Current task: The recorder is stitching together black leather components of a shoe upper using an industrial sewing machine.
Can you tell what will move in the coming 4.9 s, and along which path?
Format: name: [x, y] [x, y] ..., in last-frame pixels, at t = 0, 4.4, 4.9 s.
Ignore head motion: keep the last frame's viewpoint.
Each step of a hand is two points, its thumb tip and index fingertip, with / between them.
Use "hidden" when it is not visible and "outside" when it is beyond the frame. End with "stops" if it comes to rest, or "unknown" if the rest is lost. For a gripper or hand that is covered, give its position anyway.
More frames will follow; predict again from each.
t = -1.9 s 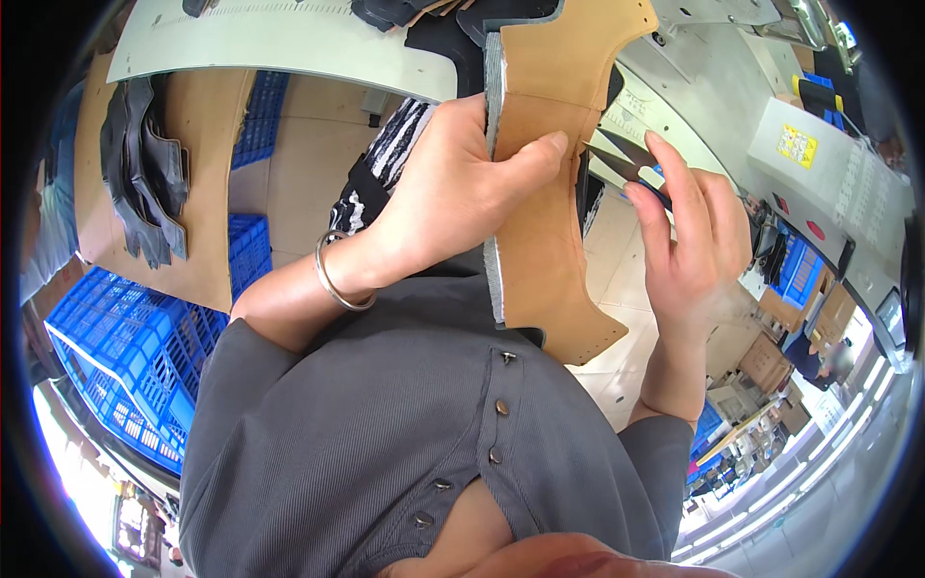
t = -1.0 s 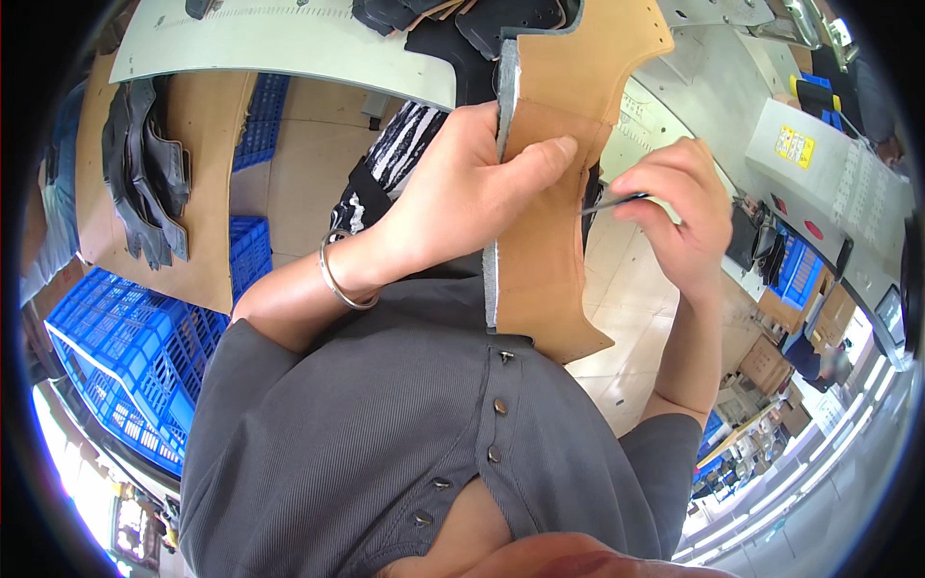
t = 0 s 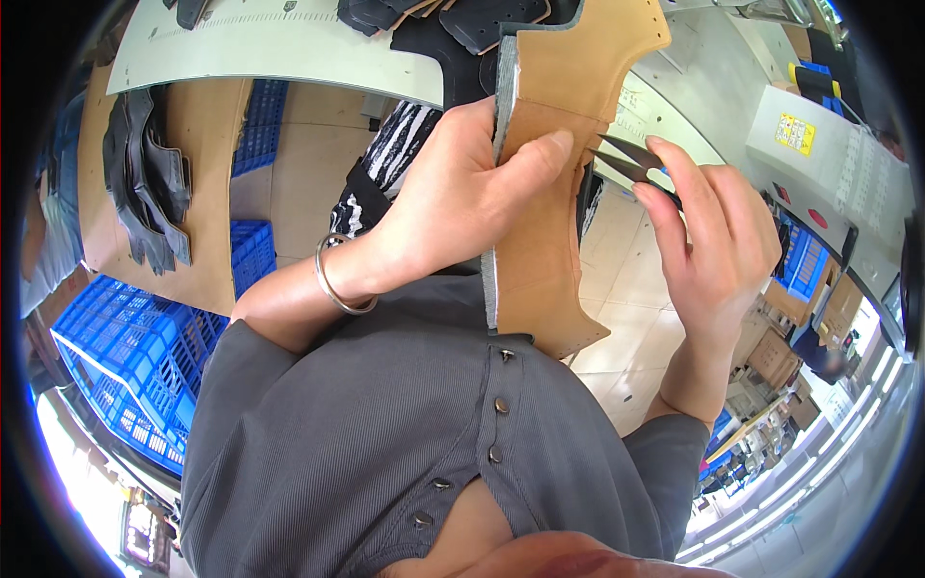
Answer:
blue-handled thread snips: [645, 169] hidden [739, 175]

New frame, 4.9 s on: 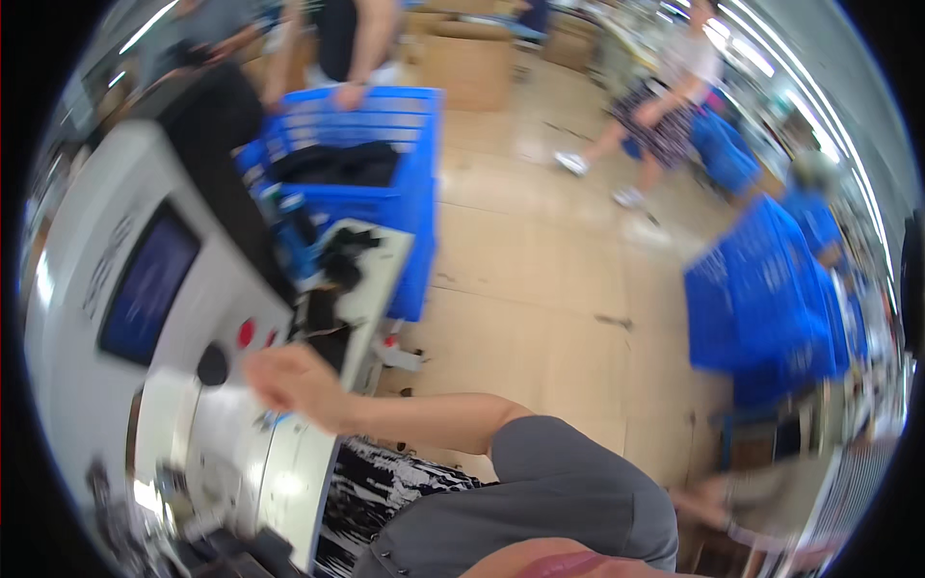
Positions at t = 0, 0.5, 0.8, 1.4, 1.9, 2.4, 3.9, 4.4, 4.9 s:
black leather shoe upper with tan lining: hidden [250, 577] [232, 570] [219, 559] [219, 560] [217, 560] [212, 553] stops
right hand: [244, 376]/[255, 400] outside [209, 546]/[232, 537] [160, 475]/[169, 480] [154, 465]/[174, 478] [223, 468]/[243, 472] unknown

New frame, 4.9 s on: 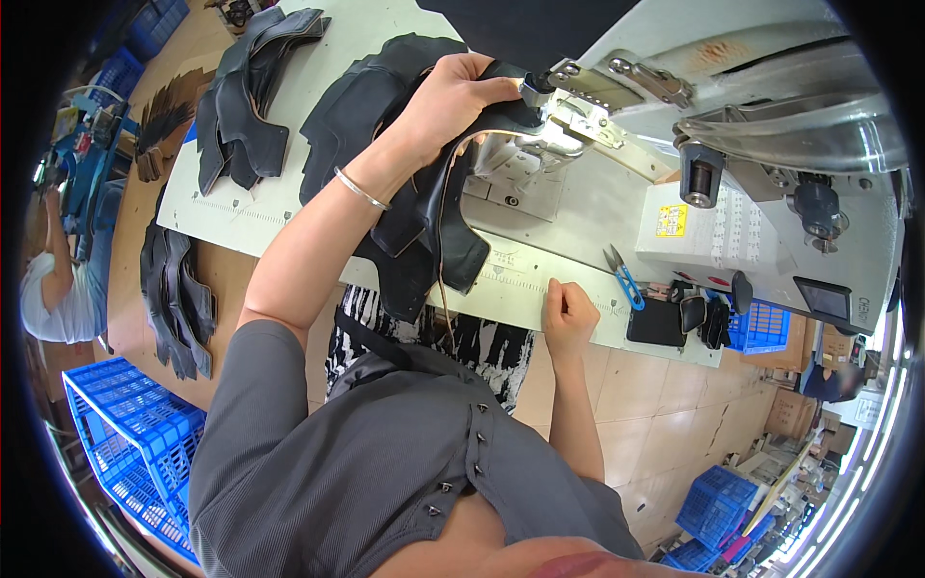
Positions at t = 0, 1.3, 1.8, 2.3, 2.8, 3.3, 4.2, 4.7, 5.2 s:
black leather shoe upper with tan lining: [445, 166] [464, 180] [481, 198] [520, 216] [535, 220] [530, 209] [526, 199] [513, 184] [511, 190]
left hand: [517, 90]/[515, 101] [504, 85]/[504, 97] [504, 105]/[505, 99] [502, 128]/[498, 128] [509, 126]/[503, 128] [509, 107]/[516, 104] [488, 103]/[500, 127] [523, 242]/[519, 229] [508, 222]/[505, 211]
right hand: [550, 283]/[554, 301] [483, 261]/[509, 218] [481, 268]/[512, 214] [549, 275]/[563, 221] [579, 257]/[578, 215] [573, 247]/[577, 204] [553, 227]/[566, 187] [533, 214]/[556, 174] [534, 244]/[558, 195]

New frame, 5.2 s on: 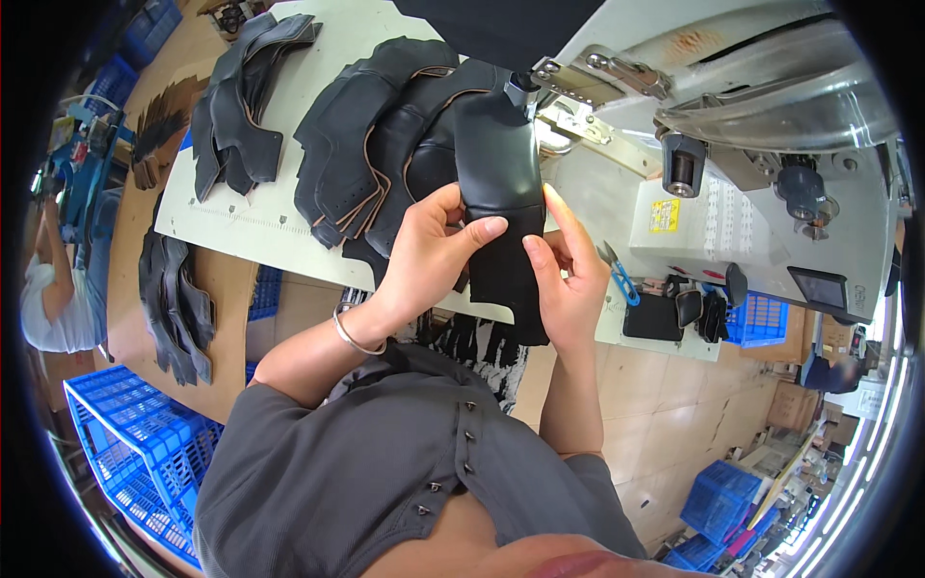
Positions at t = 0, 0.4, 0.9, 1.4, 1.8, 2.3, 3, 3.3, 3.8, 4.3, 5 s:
black leather shoe upper with tan lining: [500, 188] [491, 180] [498, 189] [506, 182] [504, 176] [499, 172] [494, 168] [498, 161] [497, 151] [493, 140] [494, 134]
left hand: [498, 220]/[495, 209] [484, 205]/[481, 196] [488, 198]/[482, 168] [493, 195]/[482, 134] [496, 181]/[482, 120] [493, 155]/[486, 103] [495, 127]/[495, 91] [497, 116]/[496, 91] [499, 98]/[500, 81] [499, 84]/[507, 81] [500, 53]/[504, 69]
right hand: [524, 240]/[546, 192] [508, 231]/[536, 186] [622, 142]/[595, 156] [524, 271]/[537, 272] [525, 258]/[534, 268] [510, 244]/[520, 256] [506, 218]/[516, 237] [515, 207]/[523, 226] [514, 185]/[521, 204] [511, 164]/[517, 181] [517, 147]/[521, 158]

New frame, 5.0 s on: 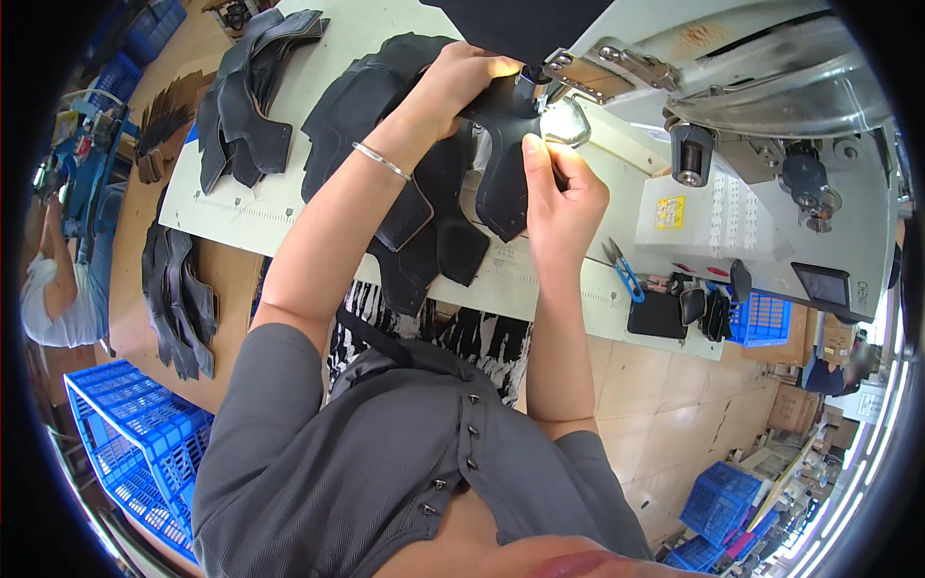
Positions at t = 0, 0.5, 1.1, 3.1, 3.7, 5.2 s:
black leather shoe upper with tan lining: [504, 130] [511, 141] [517, 140] [500, 112] [501, 113] [493, 104]
left hand: [511, 51]/[514, 67] [534, 175]/[545, 190] [532, 179]/[545, 198] [518, 119]/[520, 109] [513, 100]/[513, 92] [507, 96]/[508, 105]
right hand: [528, 144]/[532, 154] [606, 156]/[645, 139] [606, 162]/[616, 141] [518, 268]/[521, 271] stops

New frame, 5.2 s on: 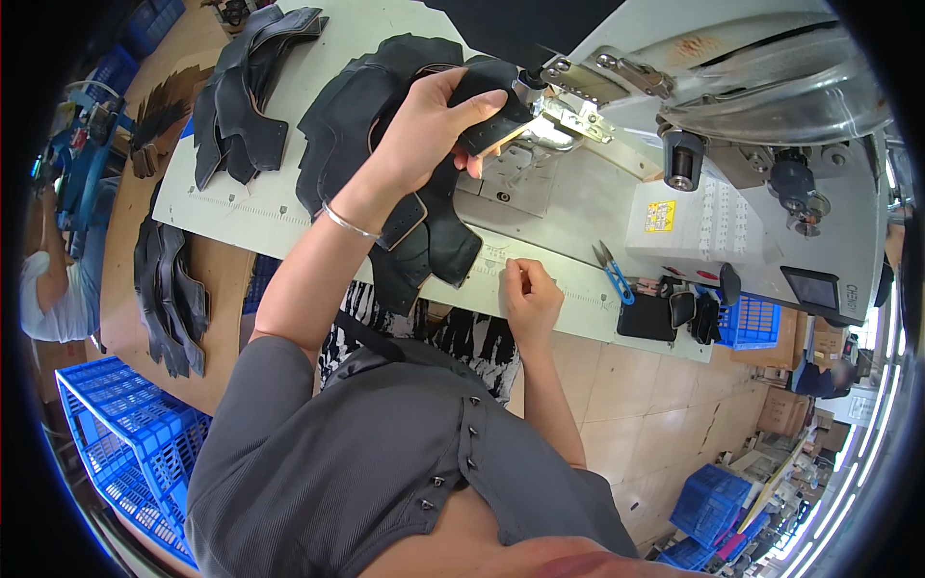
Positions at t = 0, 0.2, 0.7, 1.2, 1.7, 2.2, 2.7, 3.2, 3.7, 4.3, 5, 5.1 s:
black leather shoe upper with tan lining: [488, 104] [487, 104] [488, 108] [484, 97] [485, 86] [490, 78] [495, 76] [429, 201] [383, 254] [433, 292] [284, 242] [226, 175]
blue-handled thread snips: [614, 272] [614, 272] [614, 272] [614, 272] [614, 272] [614, 272] [612, 263] [537, 288] [451, 359] [530, 270] [577, 271] [585, 262]
left hand: [503, 97]/[503, 106] [503, 106]/[507, 109] [502, 115]/[509, 112] [505, 104]/[512, 102] [509, 90]/[514, 92] [511, 73]/[514, 86] [515, 71]/[509, 86] [447, 262]/[445, 243] [374, 203]/[398, 197] [442, 277]/[454, 268] [324, 169]/[292, 171] [256, 72]/[253, 53]
right hand: [509, 265]/[513, 269] [510, 264]/[514, 268] [509, 265]/[513, 269] [509, 265]/[514, 270] [509, 266]/[513, 269] [516, 270]/[520, 273] [597, 284]/[611, 271] [536, 268]/[524, 253] [428, 358]/[433, 333] [523, 275]/[532, 241] [564, 272]/[571, 254] [575, 263]/[583, 248]

